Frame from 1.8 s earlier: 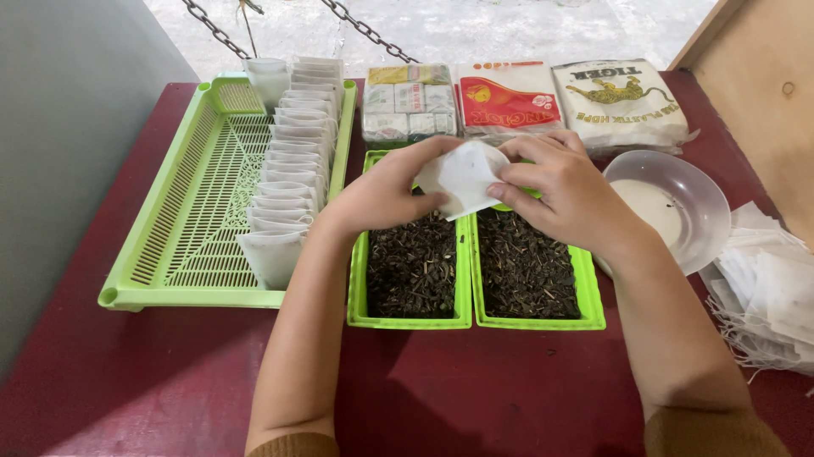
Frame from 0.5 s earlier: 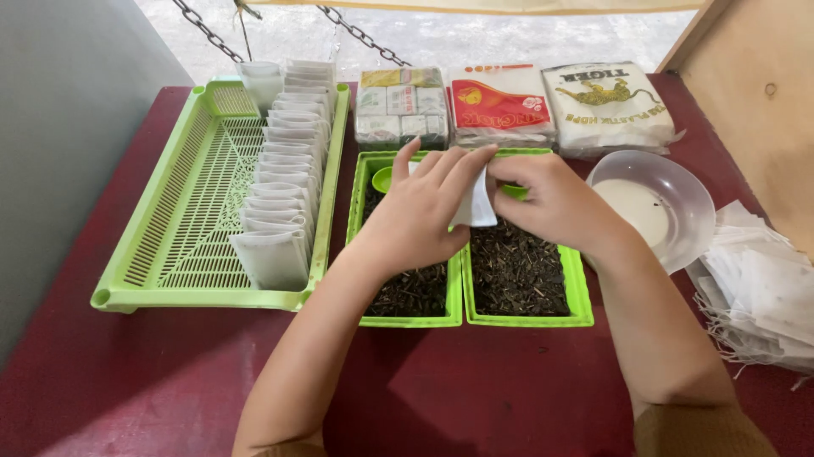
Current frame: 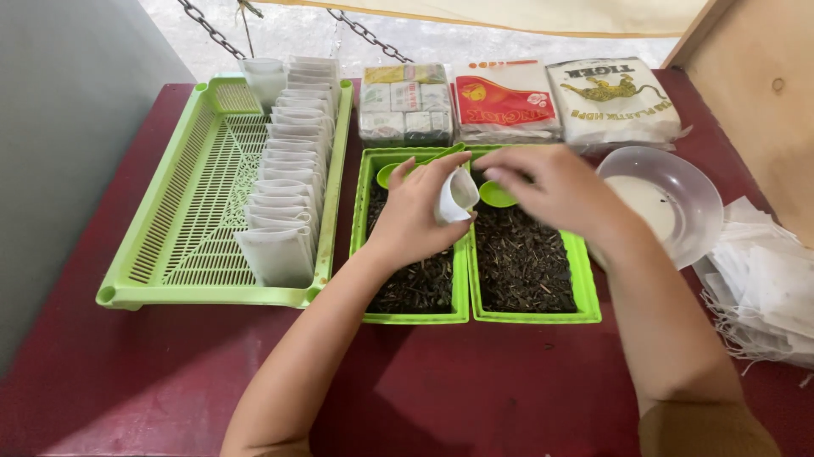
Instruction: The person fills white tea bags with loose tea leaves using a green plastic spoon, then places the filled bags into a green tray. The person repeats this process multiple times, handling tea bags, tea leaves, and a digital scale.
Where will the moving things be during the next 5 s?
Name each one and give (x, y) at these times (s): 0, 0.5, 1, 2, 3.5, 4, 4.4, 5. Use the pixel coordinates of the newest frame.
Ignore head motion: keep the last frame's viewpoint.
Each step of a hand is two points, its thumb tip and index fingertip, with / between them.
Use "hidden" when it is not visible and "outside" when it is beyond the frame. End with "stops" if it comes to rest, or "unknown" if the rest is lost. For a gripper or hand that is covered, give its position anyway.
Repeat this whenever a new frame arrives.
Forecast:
white tea bag: (457, 196) (448, 192) (449, 194) (455, 198) (455, 201) (457, 203) (457, 206) (457, 213)
green plastic spoon: (501, 193) (514, 191) (507, 190) (515, 205) (529, 203) (534, 194) (534, 194) (516, 195)
left hand: (467, 222)/(468, 152) (465, 216)/(460, 154) (468, 220)/(462, 159) (469, 222)/(468, 164) (469, 224)/(470, 167) (468, 227)/(473, 172) (467, 230)/(475, 177) (472, 237)/(479, 183)
right hand: (492, 174)/(479, 168) (570, 182)/(547, 174) (528, 181)/(524, 175) (518, 193)/(518, 193) (541, 172)/(532, 187) (558, 159)/(541, 177) (581, 149)/(542, 178) (567, 159)/(524, 175)

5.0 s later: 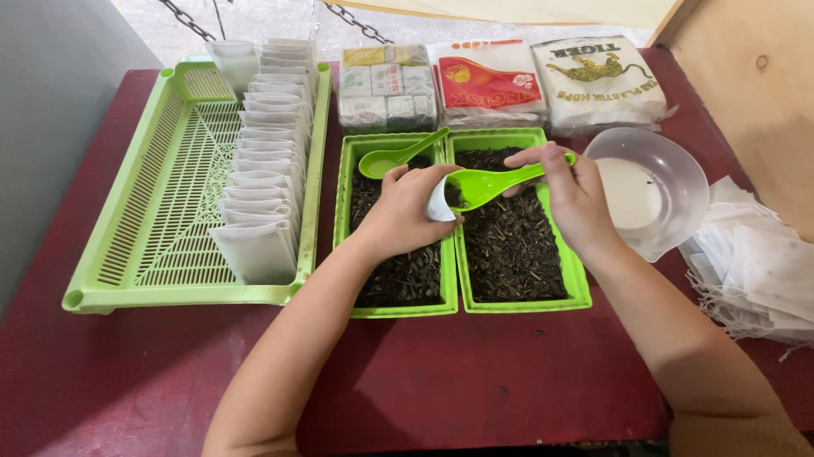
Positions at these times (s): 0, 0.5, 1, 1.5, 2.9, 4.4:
green plastic spoon: (501, 182) (494, 184) (479, 184) (477, 187) (501, 190) (506, 196)
right hand: (553, 142)/(508, 159) (534, 158)/(502, 163) (506, 220)/(487, 193) (486, 253)/(478, 214) (513, 173)/(515, 185) (527, 154)/(512, 184)

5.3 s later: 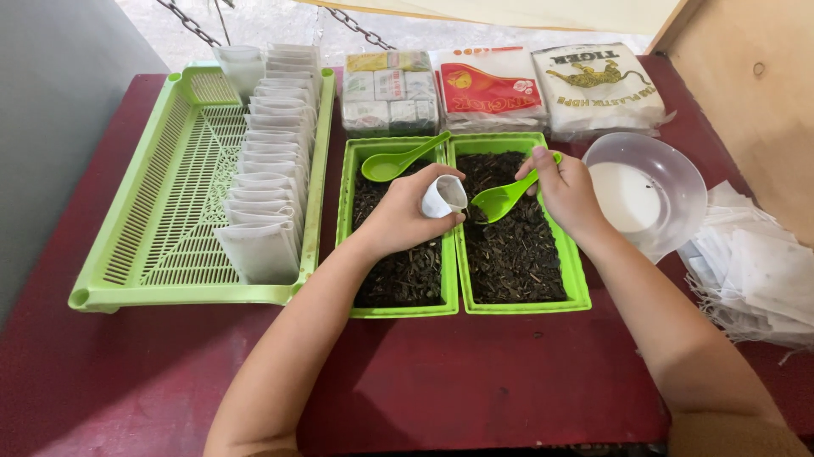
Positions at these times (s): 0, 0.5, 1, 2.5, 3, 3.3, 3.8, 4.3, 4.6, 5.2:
green plastic spoon: (509, 194) (520, 182) (509, 177) (500, 169) (511, 190) (506, 182) (499, 194) (500, 200) (501, 200) (506, 204)
right hand: (539, 149)/(518, 178) (570, 129)/(531, 164) (567, 132)/(526, 158) (569, 189)/(527, 170) (547, 154)/(524, 182) (517, 163)/(521, 175) (511, 172)/(513, 186) (514, 170)/(514, 190) (513, 171)/(514, 192) (522, 167)/(515, 192)

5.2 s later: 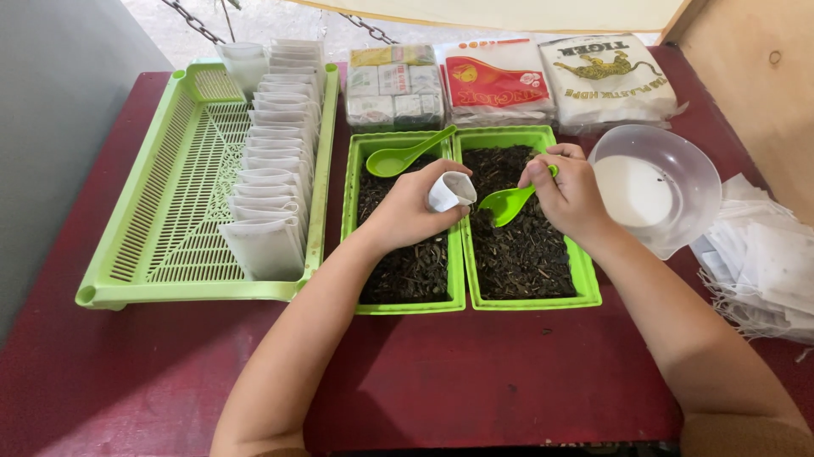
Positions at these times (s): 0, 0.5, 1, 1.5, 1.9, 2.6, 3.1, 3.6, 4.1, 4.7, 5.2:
green plastic spoon: (513, 199) (527, 191) (535, 173) (512, 172) (492, 176) (485, 182) (530, 165) (511, 216) (522, 181) (513, 197) (505, 233)
right hand: (529, 161)/(522, 187) (564, 144)/(536, 177) (604, 124)/(558, 159) (564, 150)/(531, 163) (527, 190)/(511, 177) (502, 231)/(495, 203) (601, 139)/(557, 154) (528, 149)/(513, 189) (531, 156)/(542, 164) (526, 158)/(526, 176) (502, 190)/(510, 209)

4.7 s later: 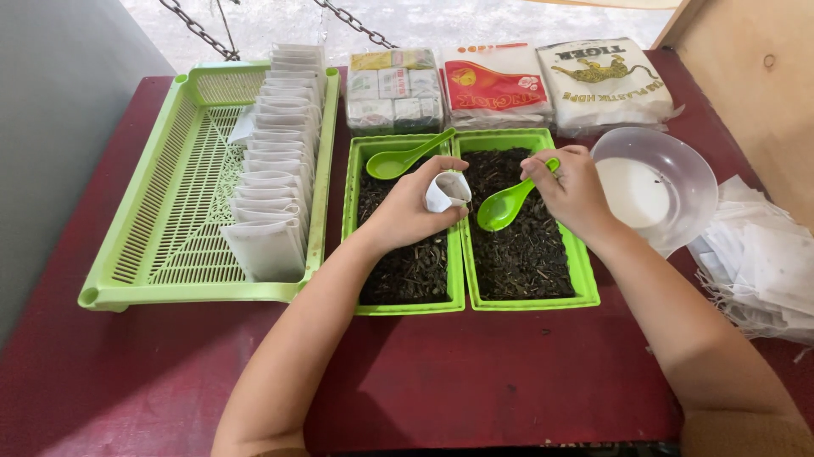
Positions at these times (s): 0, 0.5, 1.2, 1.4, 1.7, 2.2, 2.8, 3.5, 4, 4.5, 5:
green plastic spoon: (513, 199) (504, 234) (505, 229) (504, 228) (508, 223) (512, 201) (511, 212) (517, 197) (515, 203) (508, 207) (506, 208)
right hand: (525, 160)/(525, 178) (501, 192)/(510, 211) (505, 187)/(513, 209) (504, 180)/(510, 209) (518, 162)/(513, 200) (525, 166)/(526, 183) (519, 160)/(519, 192) (549, 142)/(532, 172) (544, 142)/(529, 172) (523, 161)/(518, 169) (526, 159)/(519, 166)

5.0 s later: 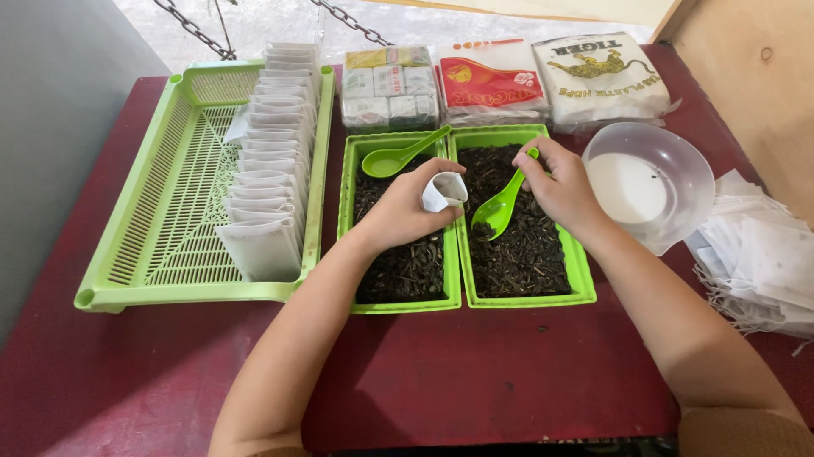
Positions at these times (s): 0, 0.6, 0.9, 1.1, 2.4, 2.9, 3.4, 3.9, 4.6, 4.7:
green plastic spoon: (502, 204) (505, 194) (509, 185) (518, 173) (485, 176) (482, 174) (480, 179) (497, 163) (503, 186) (503, 192)
right hand: (521, 155)/(515, 163) (539, 138)/(525, 152) (548, 132)/(537, 144) (567, 121)/(552, 133) (524, 168)/(520, 162) (523, 175)/(516, 168) (514, 189)/(508, 178) (556, 156)/(544, 150) (517, 164)/(517, 165) (515, 167)/(514, 170)

